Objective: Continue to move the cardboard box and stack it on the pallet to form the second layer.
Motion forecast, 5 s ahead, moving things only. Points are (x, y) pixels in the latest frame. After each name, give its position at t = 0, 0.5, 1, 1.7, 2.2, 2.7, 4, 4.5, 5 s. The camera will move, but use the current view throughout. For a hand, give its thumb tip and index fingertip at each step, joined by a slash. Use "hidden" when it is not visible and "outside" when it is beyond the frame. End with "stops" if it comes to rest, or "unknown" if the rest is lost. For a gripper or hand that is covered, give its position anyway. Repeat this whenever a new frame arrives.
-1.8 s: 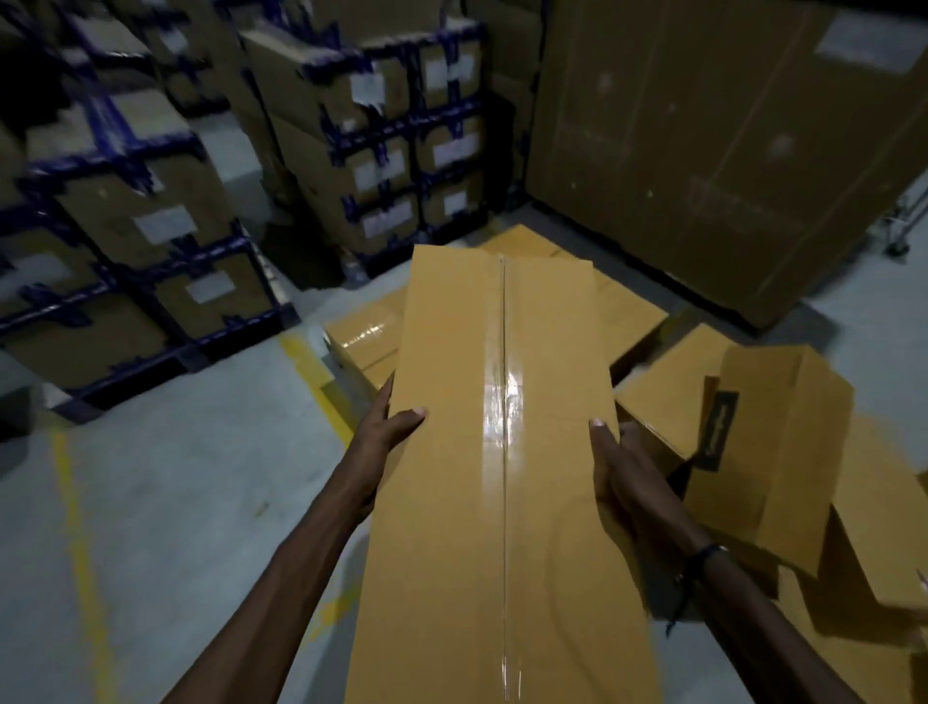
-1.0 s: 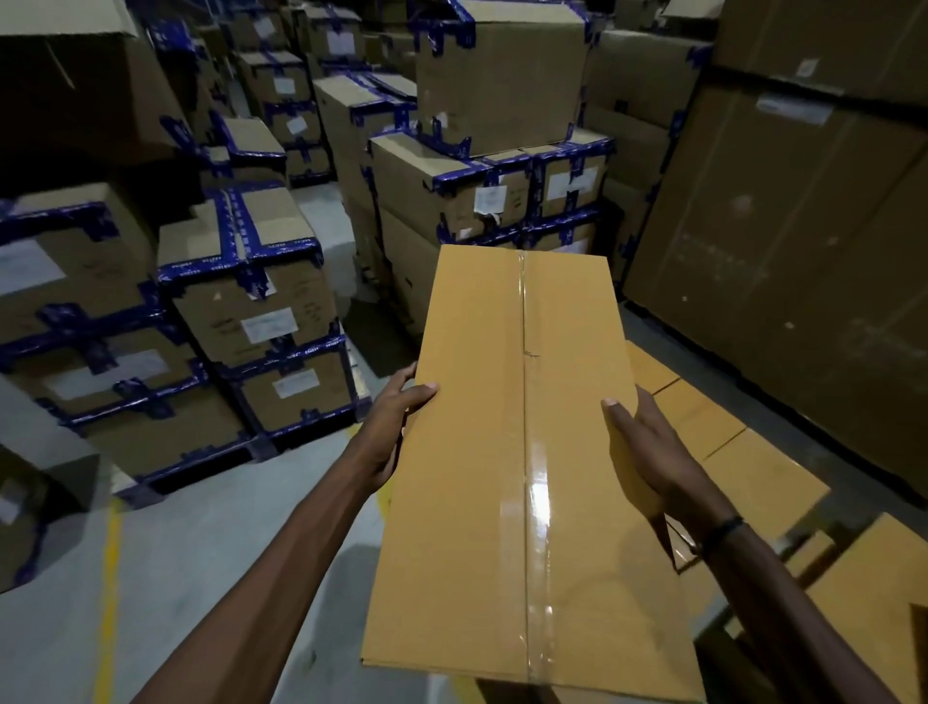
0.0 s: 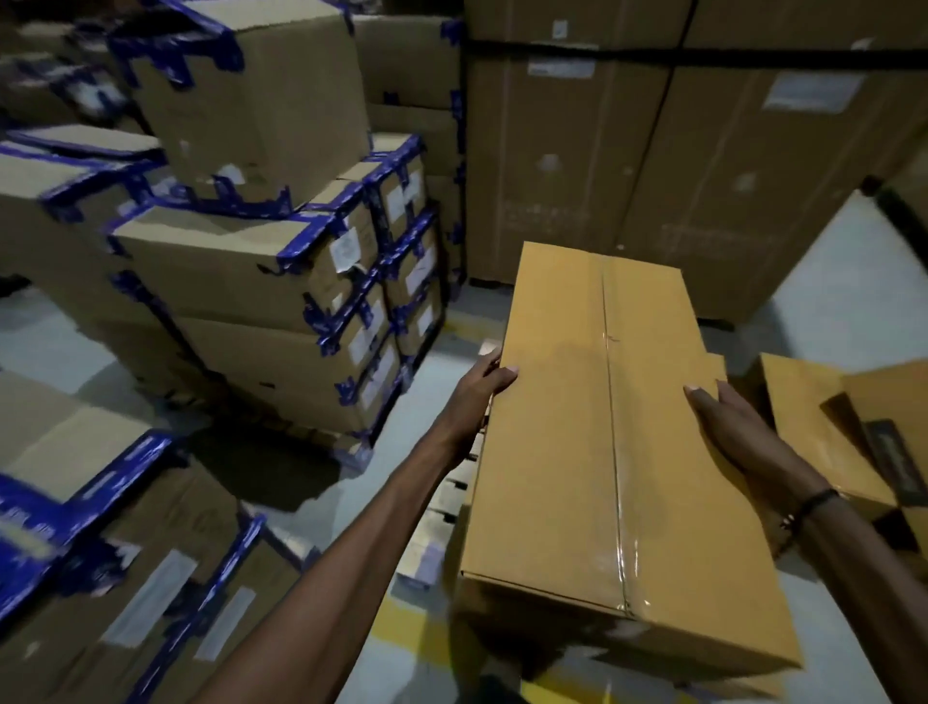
long brown taped cardboard box: (615, 443) (605, 370) (588, 340) (556, 331) (556, 345) (554, 346) stops
left hand: (517, 370)/(523, 355) (530, 309)/(524, 298) (532, 297)/(528, 288) (520, 319)/(515, 316) (521, 332)/(519, 328) (521, 335)/(521, 328) (515, 360)/(509, 366) stops
right hand: (686, 371)/(686, 367) (668, 322)/(683, 330) (636, 310)/(653, 319) (586, 320)/(600, 322) (580, 339)/(594, 343) (581, 344)/(594, 344) (582, 372)/(589, 378) stops

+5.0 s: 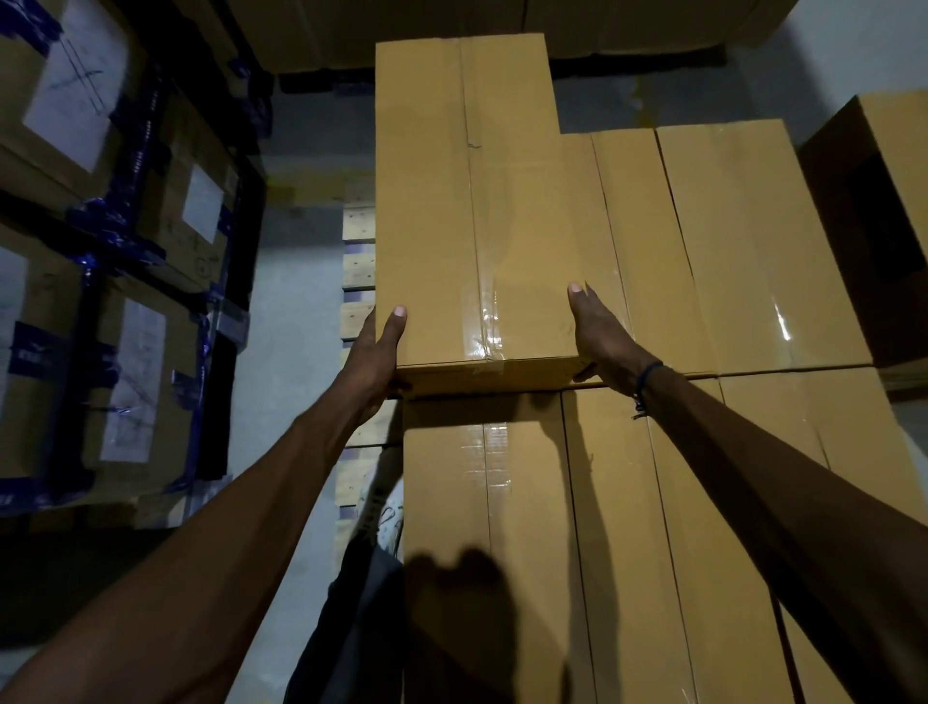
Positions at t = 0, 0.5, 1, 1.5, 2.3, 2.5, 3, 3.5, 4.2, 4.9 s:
long brown taped cardboard box: (474, 210) (472, 212) (469, 234) (469, 234) (469, 234) (469, 234) hidden hidden hidden hidden
left hand: (401, 304)/(393, 309) (402, 306)/(385, 312) (387, 374)/(359, 344) unknown
right hand: (573, 283)/(578, 280) (567, 286)/(576, 285) (647, 336)/(646, 309) unknown

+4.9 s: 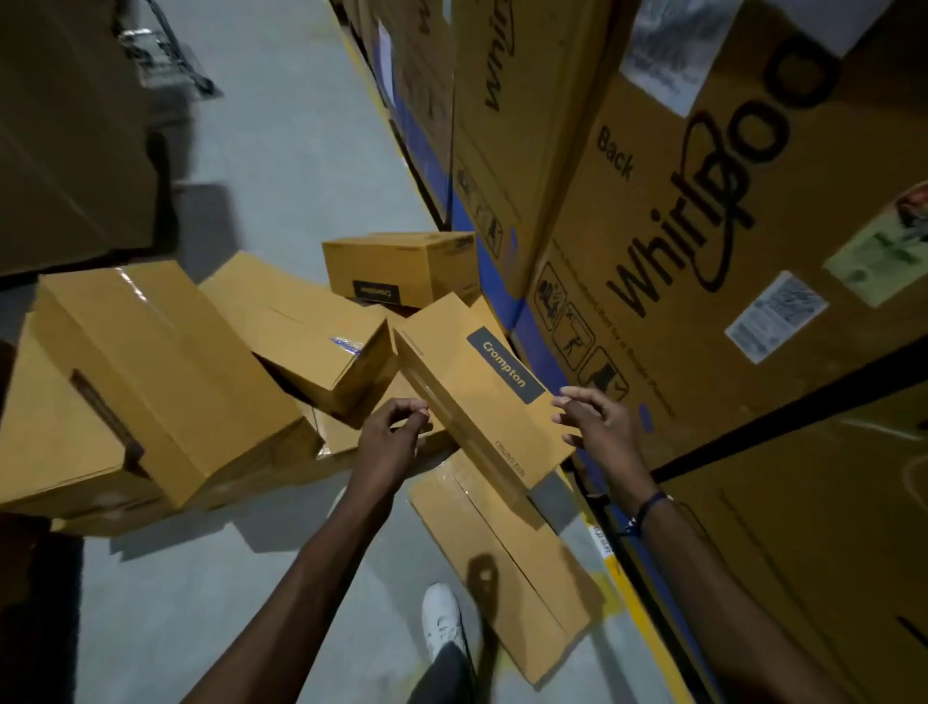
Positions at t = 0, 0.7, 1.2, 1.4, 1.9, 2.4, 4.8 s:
brown Crompton cardboard box: (484, 392) (485, 403) (468, 419) (457, 427) (455, 441) (463, 441) hidden
left hand: (420, 408)/(429, 409) (495, 370)/(489, 361) (481, 377)/(452, 371) (471, 380)/(435, 379) (470, 390)/(424, 384) (467, 399)/(424, 393) unknown
right hand: (564, 400)/(559, 395) (531, 367)/(532, 359) (508, 381)/(500, 376) (493, 389)/(483, 380) (493, 388)/(497, 390) (500, 390)/(506, 390) unknown

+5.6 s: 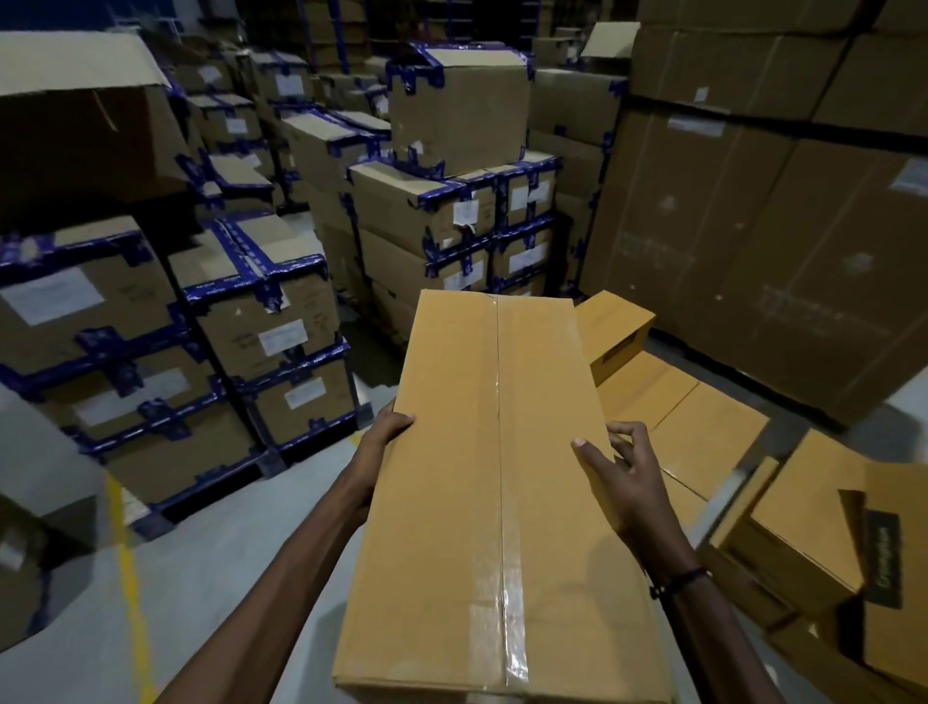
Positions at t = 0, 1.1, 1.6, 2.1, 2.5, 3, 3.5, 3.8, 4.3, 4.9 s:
brown Crompton cardboard box: (502, 479) (446, 341) (474, 342) (488, 362) (495, 376) (495, 381) (497, 383) (497, 382) (497, 379) (491, 377)
left hand: (412, 423)/(424, 418) (423, 309)/(439, 308) (458, 321)/(470, 319) (477, 346)/(486, 344) (483, 361)/(493, 357) (483, 367)/(491, 362) (486, 368)/(493, 363) (485, 368)/(492, 363) (474, 372)/(476, 369) (452, 388)/(454, 386)
right hand: (578, 441)/(600, 428) (483, 345)/(503, 347) (503, 359)/(528, 356) (513, 382)/(534, 381) (518, 397)/(537, 395) (517, 402)/(536, 398) (519, 404)/(538, 399) (519, 404)/(540, 401) (513, 407)/(529, 415) (493, 414)/(501, 430)

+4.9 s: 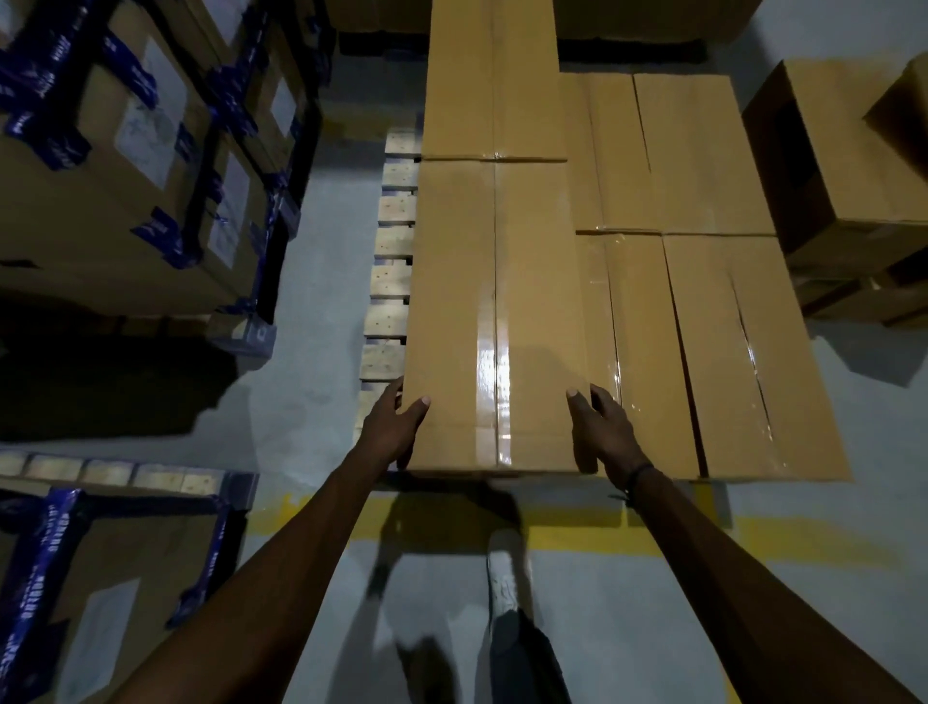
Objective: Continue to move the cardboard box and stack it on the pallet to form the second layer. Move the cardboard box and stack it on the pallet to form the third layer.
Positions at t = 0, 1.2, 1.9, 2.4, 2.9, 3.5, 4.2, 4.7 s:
brown Crompton cardboard box: (496, 312) (499, 321) (496, 322) (498, 339) stops
left hand: (427, 394)/(412, 378) (417, 416)/(407, 414) (410, 424)/(402, 420) (413, 462)/(396, 444) (516, 410)/(505, 380) unknown
right hand: (571, 384)/(575, 387) (580, 425)/(570, 438) (576, 428)/(572, 421) (591, 444)/(587, 436) outside unknown

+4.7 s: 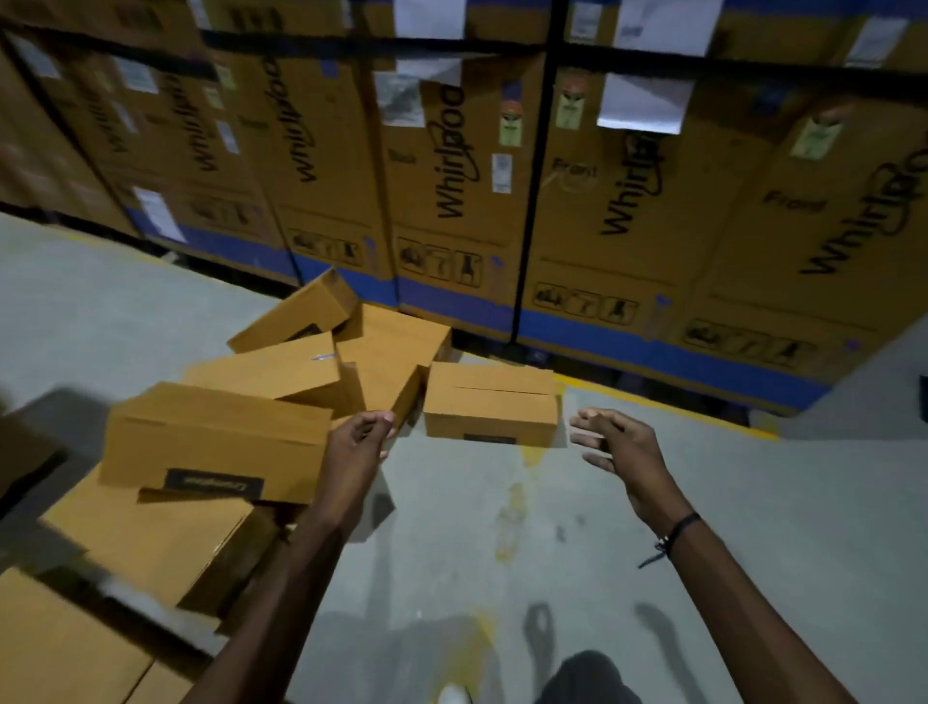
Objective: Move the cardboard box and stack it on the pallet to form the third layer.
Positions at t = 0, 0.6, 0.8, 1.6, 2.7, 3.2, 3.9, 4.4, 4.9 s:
brown cardboard box with split seam: (492, 402) (492, 402) (492, 402) (492, 402) (494, 395) (473, 366) (443, 415) (338, 523) (98, 671)
left hand: (390, 416)/(397, 417) (479, 326)/(482, 328) (481, 316)/(484, 318) (478, 355)/(479, 363) (487, 389)/(480, 410) (479, 355)/(466, 384) (475, 419)/(454, 485) (334, 566)/(314, 656) outside
right hand: (590, 415)/(579, 417) (602, 279)/(595, 283) (569, 256)/(563, 263) (498, 305)/(495, 304) (493, 360)/(486, 361) (475, 314)/(456, 315) (437, 325)/(402, 337) (310, 416)/(272, 431) (12, 556)/outside

